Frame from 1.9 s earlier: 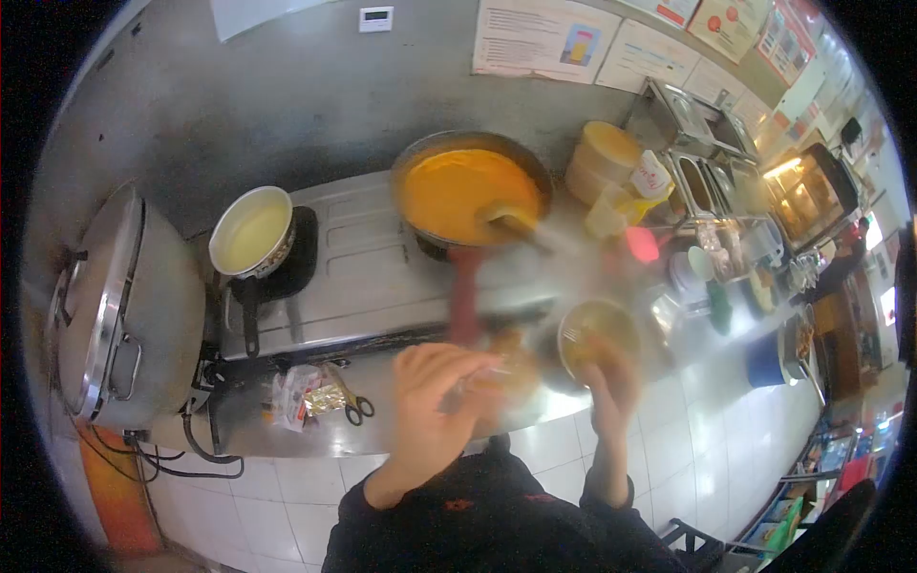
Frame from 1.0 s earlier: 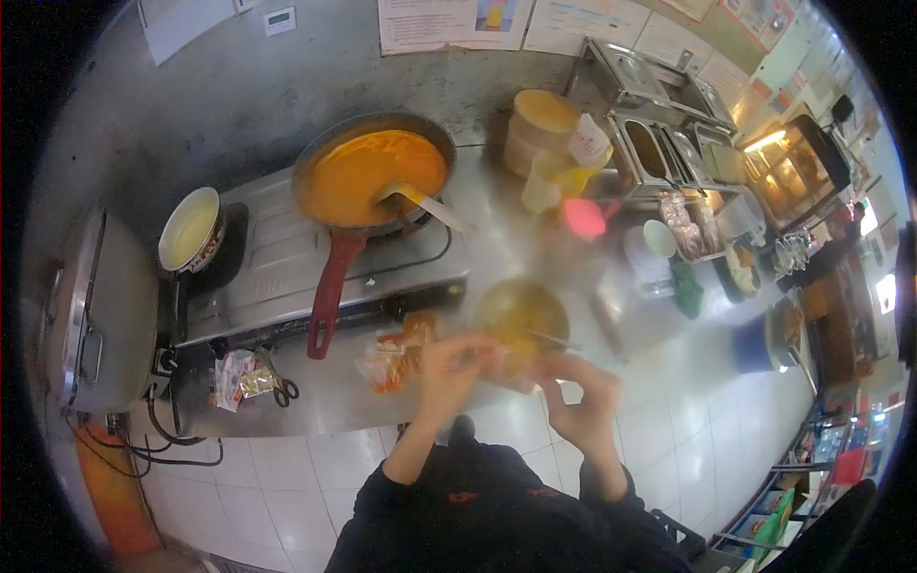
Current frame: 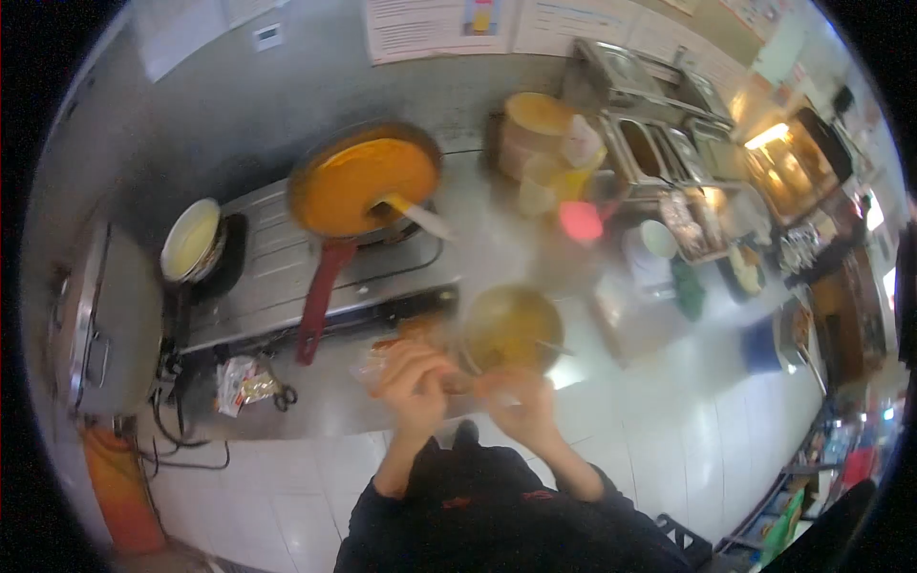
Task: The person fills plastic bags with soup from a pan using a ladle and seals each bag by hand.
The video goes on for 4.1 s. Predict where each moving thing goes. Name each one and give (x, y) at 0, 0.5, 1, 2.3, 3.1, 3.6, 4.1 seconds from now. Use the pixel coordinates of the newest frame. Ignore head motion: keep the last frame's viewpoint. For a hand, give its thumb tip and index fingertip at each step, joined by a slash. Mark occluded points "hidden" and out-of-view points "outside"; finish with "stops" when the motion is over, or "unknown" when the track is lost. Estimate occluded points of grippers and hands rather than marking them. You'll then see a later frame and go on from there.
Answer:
small clear plastic bag: (458, 384) (477, 382) (460, 347) hidden hidden hidden hidden
small clear plastic bag: hidden hidden hidden (517, 334) (279, 355) (291, 344) (298, 327)
left hand: (440, 366)/(445, 365) (440, 373)/(443, 374) (456, 337)/(458, 328) (493, 333)/(488, 331) (269, 339)/(264, 326) (280, 327)/(287, 322) (287, 317)/(283, 313)
right hand: (483, 386)/(483, 378) (538, 383)/(538, 377) (680, 302)/(687, 298) (514, 451)/(505, 443) (290, 346)/(287, 333) (306, 330)/(299, 324) (308, 320)/(312, 321)

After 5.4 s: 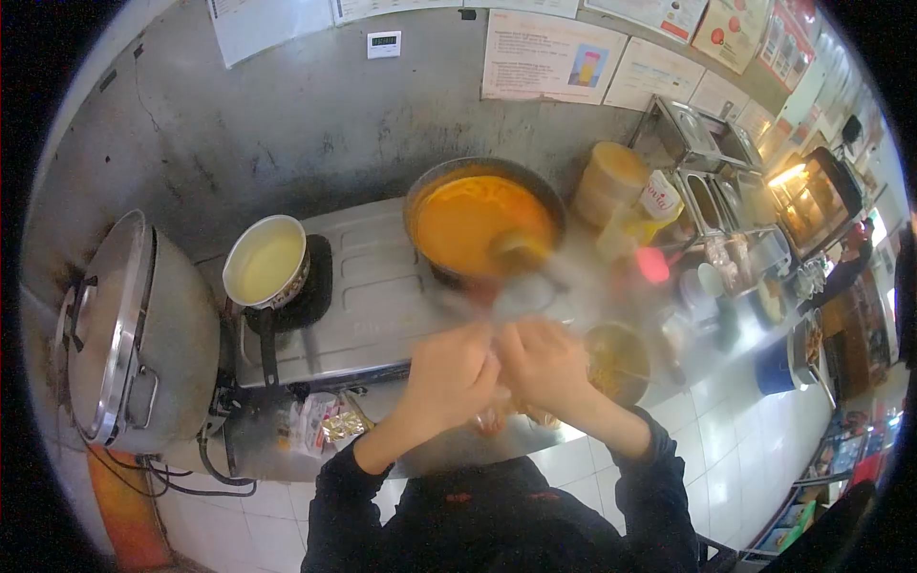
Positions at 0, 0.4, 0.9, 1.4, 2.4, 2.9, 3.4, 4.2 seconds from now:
small clear plastic bag: (496, 351) (485, 366) (465, 400) (457, 481) (434, 436) (440, 459) (452, 475) (510, 328)
left hand: (489, 354)/(484, 345) (478, 367)/(468, 371) (450, 404)/(450, 405) (466, 477)/(457, 492) (431, 445)/(427, 453) (456, 475)/(452, 482) (447, 485)/(434, 490) (457, 330)/(461, 319)
right hand: (503, 350)/(516, 348) (498, 357)/(510, 360) (490, 435)/(473, 421) (481, 509)/(471, 498) (503, 481)/(503, 468) (458, 480)/(466, 472) (464, 485)/(464, 476) (568, 308)/(568, 299)

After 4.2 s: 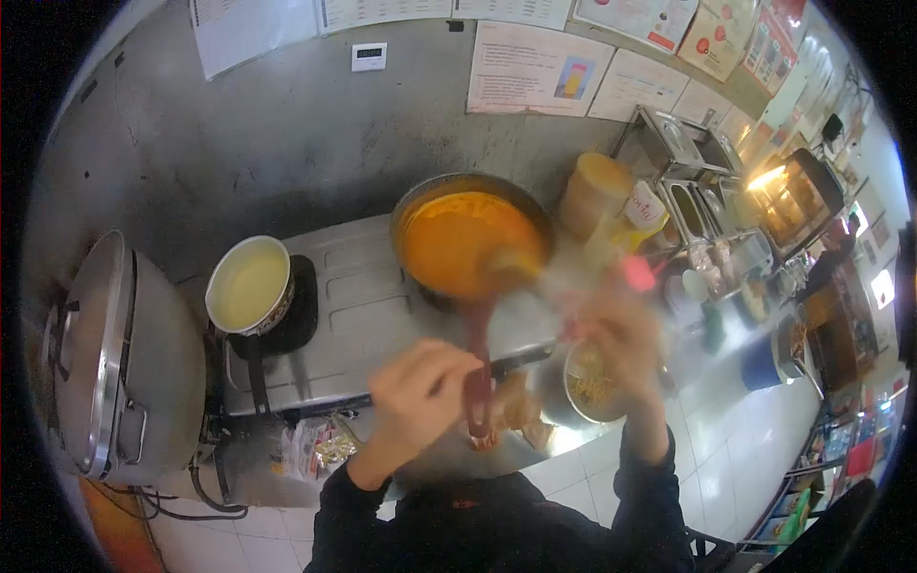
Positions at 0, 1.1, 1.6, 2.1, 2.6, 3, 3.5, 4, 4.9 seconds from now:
small clear plastic bag: (513, 358) (364, 264) (340, 266) (337, 254) (382, 219) (444, 199) (464, 192) (453, 186) (443, 195)
dark long-handled ladle: (533, 281) (532, 267) (505, 225) (475, 234) (498, 194) (536, 177) (546, 170) (538, 164) (545, 203)
left hand: (460, 362)/(463, 352) (376, 275)/(363, 237) (343, 272)/(322, 242) (340, 258)/(321, 228) (387, 219)/(373, 193) (444, 197)/(433, 175) (469, 187)/(456, 169) (456, 184)/(441, 166) (444, 195)/(428, 179)
right hand: (569, 335)/(569, 326) (558, 247)/(555, 240) (530, 225)/(528, 220) (501, 232)/(500, 234) (544, 206)/(534, 206) (589, 188)/(580, 187) (608, 182)/(598, 173) (600, 194)/(590, 180) (593, 210)/(583, 207)

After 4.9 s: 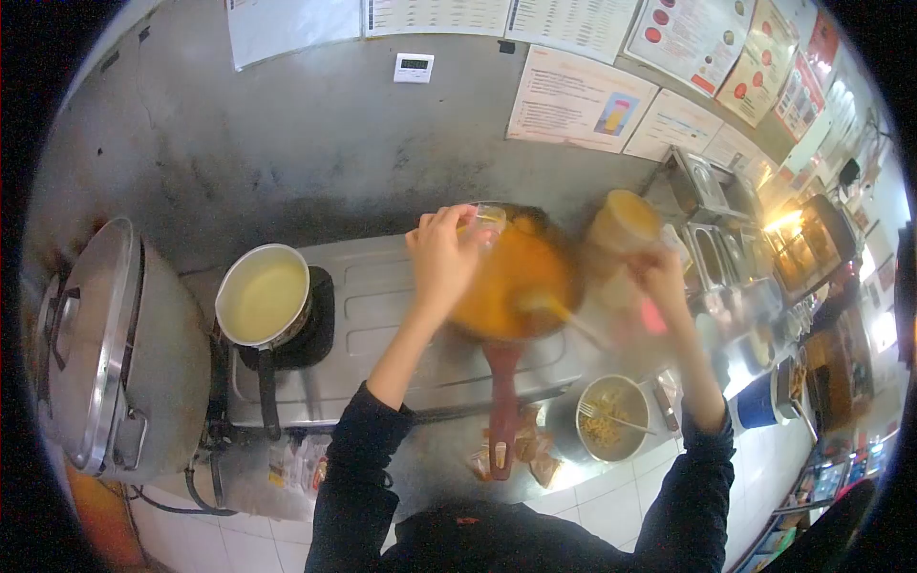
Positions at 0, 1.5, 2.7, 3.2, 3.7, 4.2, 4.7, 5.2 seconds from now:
small clear plastic bag: (486, 232) (499, 269) (625, 467) (650, 458) (618, 461) (604, 439) hidden hidden
dark long-handled ladle: (580, 245) (560, 326) (553, 322) stops
left hand: (487, 233)/(471, 214) (504, 268)/(482, 245) (614, 456)/(617, 453) (640, 449)/(644, 450) (593, 450)/(595, 449) (613, 431)/(614, 418) (677, 386)/(675, 382) (680, 377)/(676, 373)
right hand: (630, 261)/(621, 256) (585, 361)/(583, 345) (637, 468)/(647, 451) (651, 458)/(657, 452) (645, 464)/(650, 462) (719, 389)/(725, 379) (713, 398)/(723, 394) (586, 550)/(574, 536)

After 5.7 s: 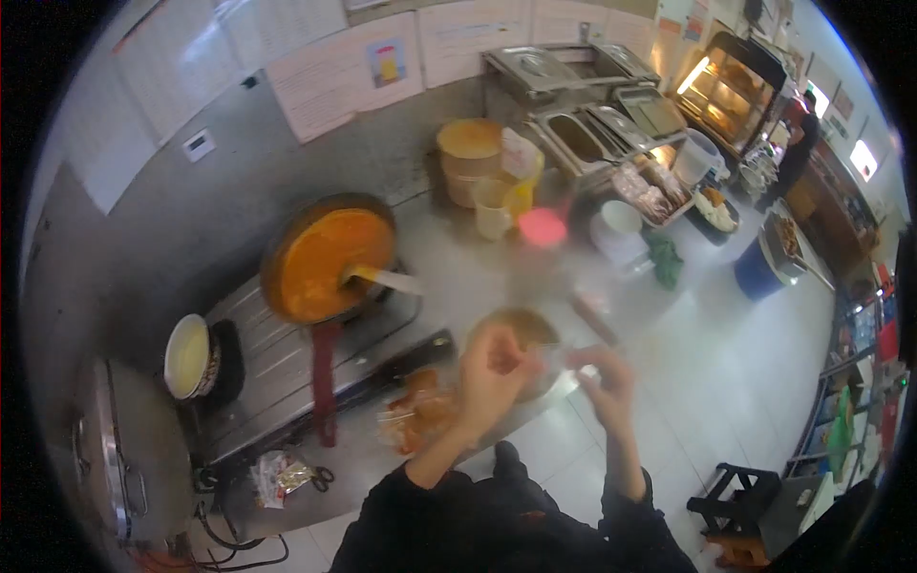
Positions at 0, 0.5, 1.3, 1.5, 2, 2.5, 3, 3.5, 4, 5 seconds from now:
small clear plastic bag: (542, 370) (326, 431) (308, 437) (298, 431) (311, 425) (294, 383) (275, 344) (257, 322) (201, 332) (191, 341)
dark long-handled ladle: (362, 288) (362, 288) (362, 288) (362, 288) (362, 288) (362, 288) (362, 288) (353, 286) (342, 285) (338, 239)
left hand: (532, 354)/(518, 347) (328, 428)/(321, 419) (297, 431)/(299, 429) (295, 437)/(293, 431) (298, 428)/(300, 430) (284, 403)/(286, 392) (255, 363)/(253, 362) (254, 318)/(260, 291) (202, 340)/(196, 308) (197, 345)/(178, 317)
right hand: (574, 372)/(574, 361) (343, 423)/(333, 414) (316, 441)/(318, 437) (312, 442)/(310, 440) (317, 428)/(325, 432) (302, 421)/(291, 413) (293, 318)/(292, 316) (331, 308)/(326, 290) (343, 286)/(341, 281) (338, 239)/(339, 235)

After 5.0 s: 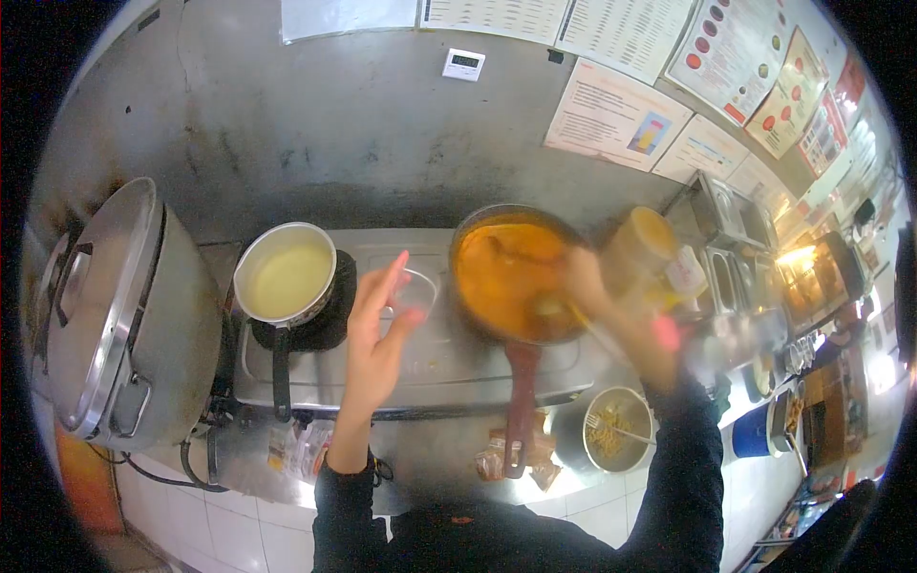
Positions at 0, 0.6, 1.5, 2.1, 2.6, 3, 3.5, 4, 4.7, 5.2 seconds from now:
small clear plastic bag: (413, 301) (467, 246) (536, 235) (536, 227) (498, 219) (489, 228) (525, 239) (525, 240) (511, 246) (561, 318)
dark long-handled ladle: (542, 261) (568, 243) (620, 229) (621, 221) (554, 296) (579, 261) (613, 232) (610, 233) (585, 337) hidden
left hand: (422, 313)/(404, 256) (471, 249)/(465, 215) (546, 231)/(533, 202) (543, 228)/(527, 201) (508, 222)/(489, 191) (498, 231)/(482, 202) (530, 239)/(520, 213) (529, 237)/(517, 212) (520, 243)/(504, 215) (556, 315)/(555, 278)
right hand: (560, 267)/(560, 264) (605, 266)/(595, 261) (672, 256)/(666, 247) (677, 262)/(670, 247) (579, 301)/(578, 295) (620, 280)/(612, 273) (668, 262)/(663, 250) (666, 267)/(660, 254) (615, 372)/(615, 357) (597, 364)/(601, 329)

